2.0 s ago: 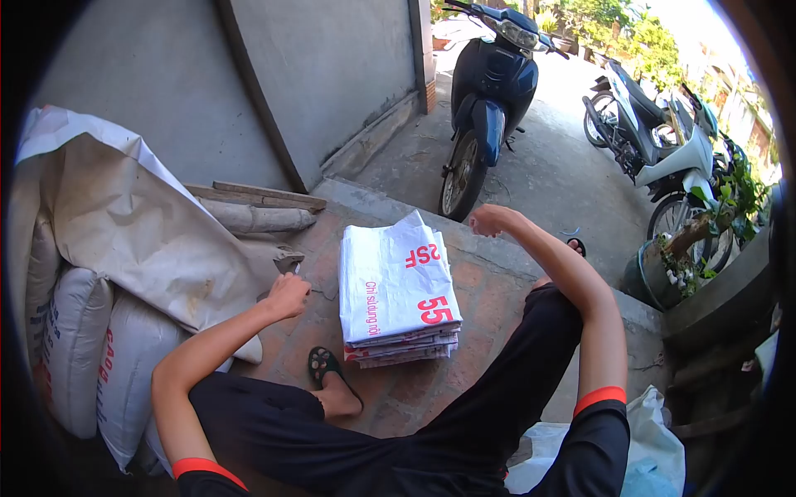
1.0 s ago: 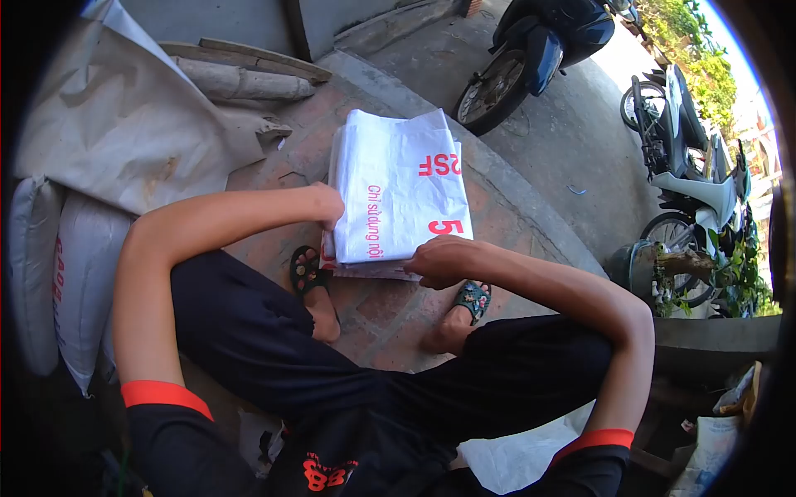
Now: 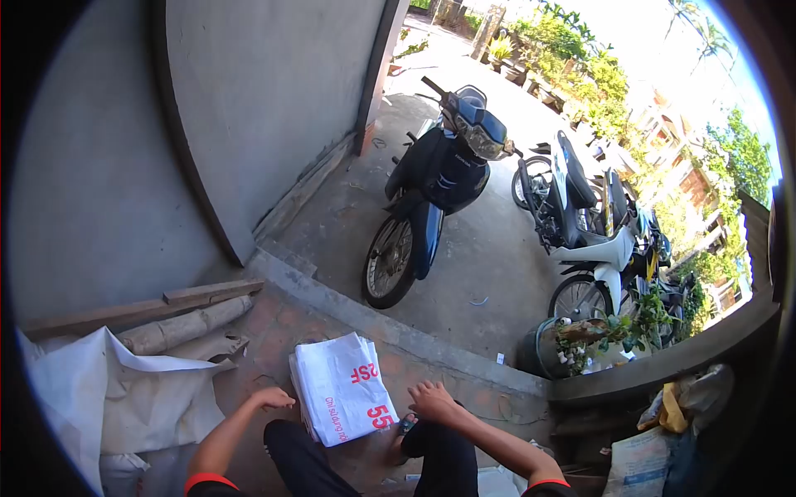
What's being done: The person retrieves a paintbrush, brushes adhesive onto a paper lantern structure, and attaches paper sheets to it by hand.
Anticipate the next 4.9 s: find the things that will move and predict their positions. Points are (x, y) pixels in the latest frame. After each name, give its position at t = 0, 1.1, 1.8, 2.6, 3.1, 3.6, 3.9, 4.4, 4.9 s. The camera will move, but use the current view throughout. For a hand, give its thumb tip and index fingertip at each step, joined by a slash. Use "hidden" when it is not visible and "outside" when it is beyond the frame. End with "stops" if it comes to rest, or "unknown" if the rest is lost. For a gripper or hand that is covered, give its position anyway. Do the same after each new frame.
wooden-handled paintbrush: hidden outside outside outside outside outside outside outside (400, 490)
left hand: (296, 402)/(293, 407) outside (607, 471)/(596, 465) (638, 461)/(629, 463) (620, 467)/(617, 462) unknown
right hand: (412, 408)/(412, 391) outside/(551, 490) outside outside outside outside outside unknown

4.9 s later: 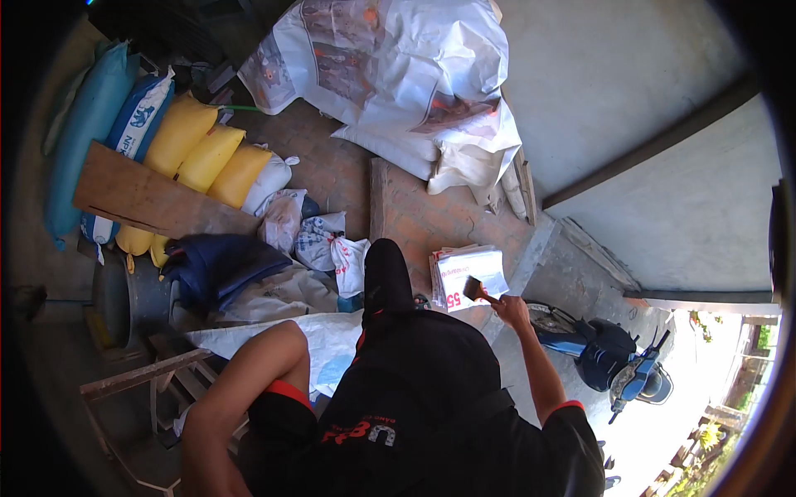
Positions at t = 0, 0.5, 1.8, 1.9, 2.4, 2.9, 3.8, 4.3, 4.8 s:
wooden-handled paintbrush: (481, 293) (394, 171) (505, 164) (511, 152) (520, 123) (507, 152) (434, 188) (421, 182) (423, 183)
large white sheet with cartoon prints: (398, 68) (398, 68) (398, 68) (401, 67) (412, 57) (416, 45) (423, 27) (415, 40) (411, 52)
left hand: outside (157, 136)/(176, 145) (464, 21)/(466, 20) (476, 25)/(478, 21) (461, 20)/(464, 4) (446, 16)/outside stops
right hand: (492, 305)/(501, 305) (414, 186)/(419, 186) (517, 144)/(515, 151) (515, 130)/(516, 140) (502, 99)/(507, 103) (511, 132)/(512, 137) (471, 172)/(455, 178) (436, 163)/(433, 172) (431, 168)/(426, 181)

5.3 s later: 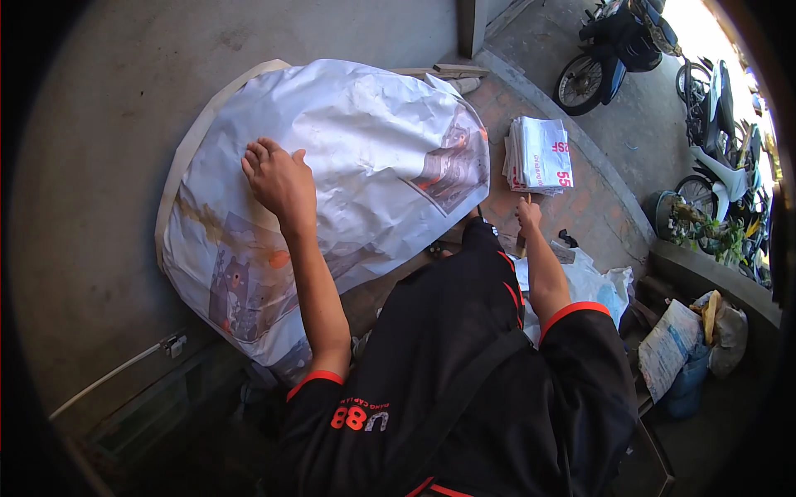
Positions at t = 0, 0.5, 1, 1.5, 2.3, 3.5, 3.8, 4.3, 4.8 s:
wooden-handled paintbrush: (524, 227) (497, 132) (478, 145) (505, 137) (496, 102) (478, 87) (468, 105) (474, 104) (470, 90)
large white sheet with cartoon prints: (323, 199) (323, 199) (307, 205) (311, 201) (312, 199) (318, 200) stops
left hand: (296, 150)/(260, 141) (243, 252)/(205, 247) (240, 287)/(213, 294) (232, 291)/(215, 294) stops
right hand: (519, 193)/(519, 206) (514, 133)/(507, 134) (484, 143)/(483, 139) (507, 136)/(506, 136) (493, 103)/(493, 99) (480, 95)/(480, 89) (469, 100)/(465, 95) (473, 94)/(472, 90) (466, 84)/(464, 82)

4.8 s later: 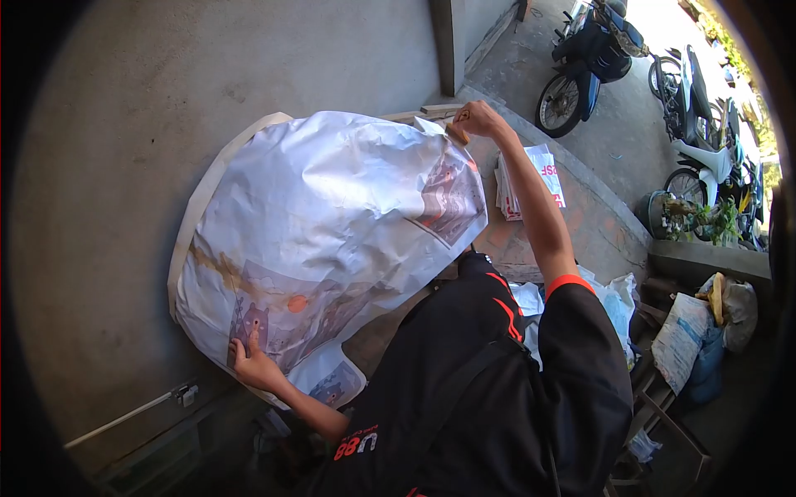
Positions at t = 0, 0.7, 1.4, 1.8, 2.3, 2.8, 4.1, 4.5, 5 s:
wooden-handled paintbrush: (460, 129) (453, 141) (453, 121) (448, 123) (475, 161) (519, 163) (507, 163) (470, 141) (442, 129)
large white sheet with cartoon prints: (327, 246) (324, 246) (327, 246) (326, 247) (327, 247) (327, 249) (322, 248) (320, 240) (276, 252)
right hand: (456, 124)/(453, 123) (451, 137)/(448, 132) (454, 121)/(453, 117) (450, 125)/(449, 122) (484, 157)/(480, 156) (514, 165)/(513, 160) (506, 160)/(507, 161) (461, 131)/(480, 142) (442, 125)/(447, 122)

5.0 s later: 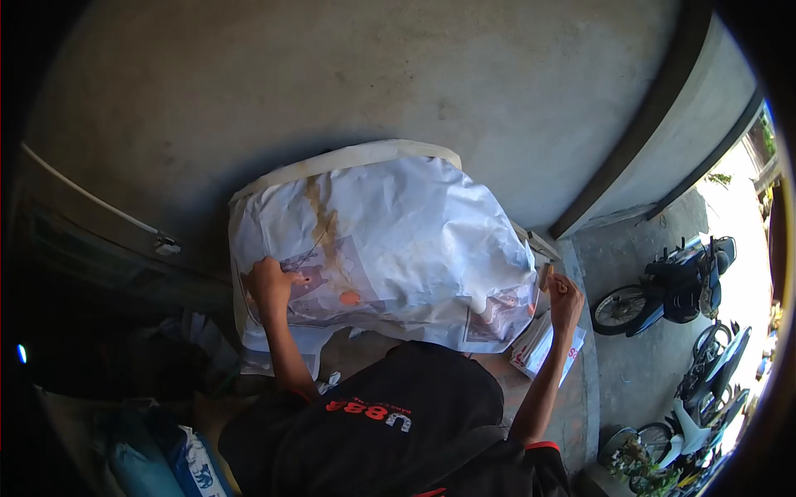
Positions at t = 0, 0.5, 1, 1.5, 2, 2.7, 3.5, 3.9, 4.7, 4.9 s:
wooden-handled paintbrush: (550, 280) (479, 282) (355, 302) (357, 301) (356, 300) (360, 296) (369, 304) (357, 279) (360, 267) (394, 220)
large white sheet with cartoon prints: (379, 255) (298, 264) (335, 267) (350, 264) (362, 256) (377, 250) (384, 249) (377, 248) (345, 258) (308, 259)
left hand: (297, 275)/(279, 275) (258, 266)/(258, 254) (349, 183)/(360, 168) (351, 153)/(352, 152) (351, 128)/(352, 126) (427, 151)/(438, 145) (433, 126)/(436, 127) (434, 137)/(435, 136) (382, 155)/(385, 132) (254, 215)/(253, 197)
right hand: (552, 278)/(556, 278) (483, 302)/(490, 292) (351, 331)/(351, 318) (341, 329)/(343, 314) (343, 331)/(342, 317) (347, 332)/(345, 315) (356, 345)/(354, 323) (347, 319)/(350, 302) (366, 302)/(367, 282) (405, 246)/(407, 232)

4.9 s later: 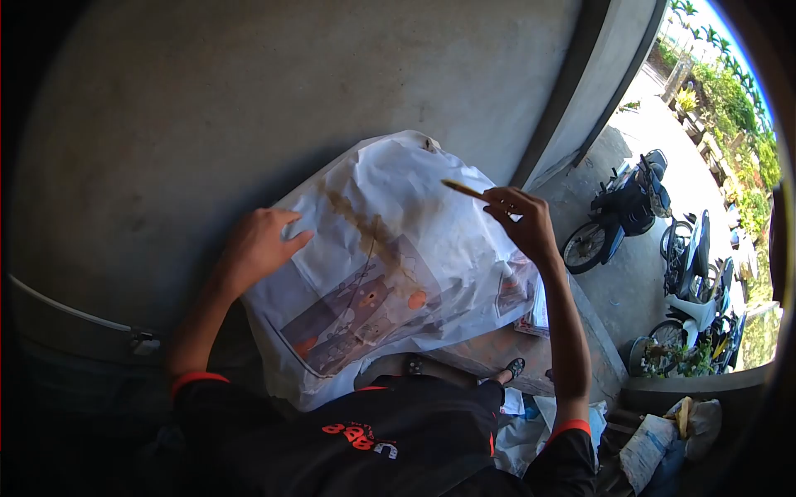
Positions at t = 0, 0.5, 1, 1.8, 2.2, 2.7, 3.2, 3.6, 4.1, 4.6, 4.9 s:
wooden-handled paintbrush: (470, 191) (417, 137) (374, 159) (427, 169) (507, 159) (517, 207) (518, 173) (505, 184) (518, 167) (384, 157) (397, 146)
large white sheet with cartoon prints: (392, 261) (360, 255) (369, 258) (377, 258) (379, 260) (395, 263) (398, 262) (394, 261) (386, 258) (383, 263) (378, 261)
left hand: (310, 234)/(296, 218) (292, 349)/(268, 341) (294, 348)/(270, 349) (292, 349)/(271, 350) (293, 348)/(271, 349) (291, 347)/(272, 345) (288, 348)/(270, 341) (288, 348)/(272, 341) (289, 347)/(272, 342) (291, 347)/(269, 345) (292, 346)/(270, 348)
right hand: (488, 210)/(487, 197) (423, 145)/(414, 137) (387, 138)/(390, 146) (451, 150)/(449, 152) (521, 148)/(519, 151) (538, 207)/(535, 209) (543, 169)/(536, 171) (528, 176)/(525, 182) (536, 164)/(534, 163) (394, 146)/(393, 151) (410, 134)/(409, 142)

